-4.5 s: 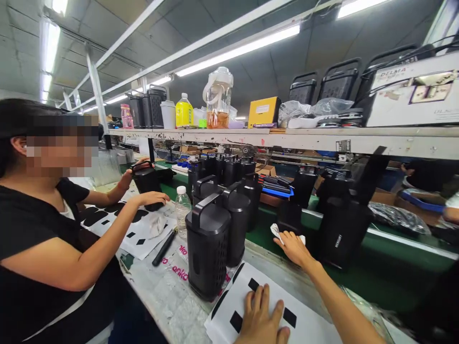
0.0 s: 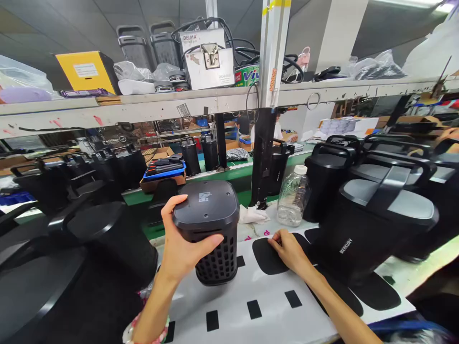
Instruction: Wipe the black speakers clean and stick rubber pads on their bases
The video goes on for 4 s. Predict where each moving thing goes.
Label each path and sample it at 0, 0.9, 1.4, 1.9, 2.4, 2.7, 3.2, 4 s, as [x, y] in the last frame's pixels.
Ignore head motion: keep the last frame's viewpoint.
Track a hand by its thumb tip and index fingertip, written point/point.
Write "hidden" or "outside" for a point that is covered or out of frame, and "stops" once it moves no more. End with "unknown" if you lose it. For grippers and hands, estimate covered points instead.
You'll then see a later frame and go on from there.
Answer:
black speaker with handle: [209, 232] [207, 215] [229, 242] [227, 246] [220, 251] [221, 250] [224, 249] [225, 249]
black rubber pad: [270, 255] [318, 256] [298, 227] [275, 215] [258, 228] [237, 240] [230, 244] [230, 245]
left hand: [219, 230]/[186, 199] [223, 235]/[186, 211] [232, 271]/[204, 213] [226, 270]/[199, 210] [228, 269]/[202, 212] [232, 273]/[205, 211] [230, 271]/[200, 209] [230, 268]/[199, 212]
right hand: [271, 239]/[273, 242] [325, 264]/[337, 260] [314, 225]/[325, 225] [296, 217]/[308, 219] [277, 229]/[287, 231] [256, 240]/[269, 242] [251, 245]/[262, 240] [249, 247]/[261, 244]

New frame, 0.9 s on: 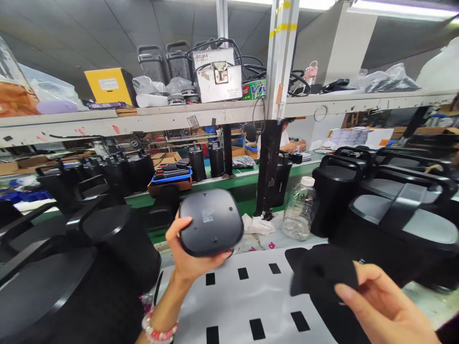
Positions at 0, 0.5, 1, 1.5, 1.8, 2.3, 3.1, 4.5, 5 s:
black speaker with handle: [210, 225] [231, 253] [229, 257] [222, 262] [222, 261] [226, 260] [227, 261] [232, 258] [226, 255]
black rubber pad: [323, 274] [301, 243] [278, 229] [260, 241] [239, 252] [232, 255] [232, 256] hidden hidden
left hand: [225, 246]/[190, 220] [233, 284]/[208, 223] [227, 282]/[203, 219] [229, 281]/[206, 221] [233, 285]/[209, 220] [232, 283]/[203, 218] [231, 280]/[202, 221] [236, 293]/[210, 222] unknown
right hand: [331, 284]/[344, 280] [317, 242]/[329, 242] [299, 233]/[312, 235] [280, 243]/[290, 245] [259, 254]/[272, 256] [253, 258]/[264, 254] [251, 260]/[264, 258] unknown

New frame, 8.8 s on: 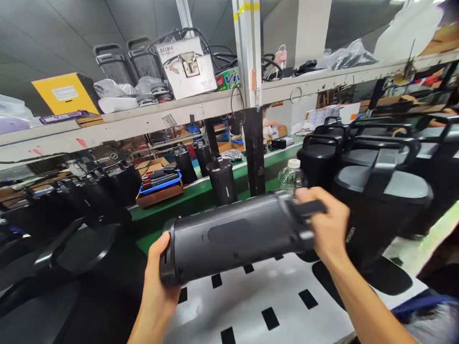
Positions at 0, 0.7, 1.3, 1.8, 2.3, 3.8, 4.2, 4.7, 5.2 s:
black speaker with handle: [237, 237] [223, 263] [213, 268] [221, 266] [228, 264] hidden [246, 263] [260, 267] [240, 278]
white wiping cloth: hidden [246, 217] [253, 244] [254, 226] [263, 312] [272, 214] [294, 241] [242, 269] [270, 246]
left hand: [166, 235]/[176, 230] [179, 263]/[185, 258] [179, 263]/[187, 257] unknown

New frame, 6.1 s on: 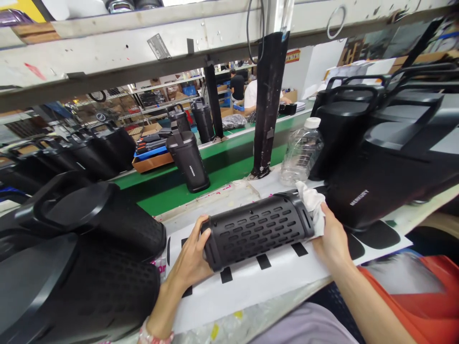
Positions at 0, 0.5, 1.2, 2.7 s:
black speaker with handle: [258, 231] [258, 223] [233, 203] [236, 205]
white wiping cloth: [312, 205] [324, 182] [322, 113] [257, 157]
left hand: [217, 256]/[210, 230] [220, 261]/[208, 221] [239, 208]/[203, 168] [240, 218]/[216, 163]
right hand: [318, 201]/[309, 200] [326, 170]/[330, 184] [344, 74]/[339, 110] [246, 163]/[232, 151]

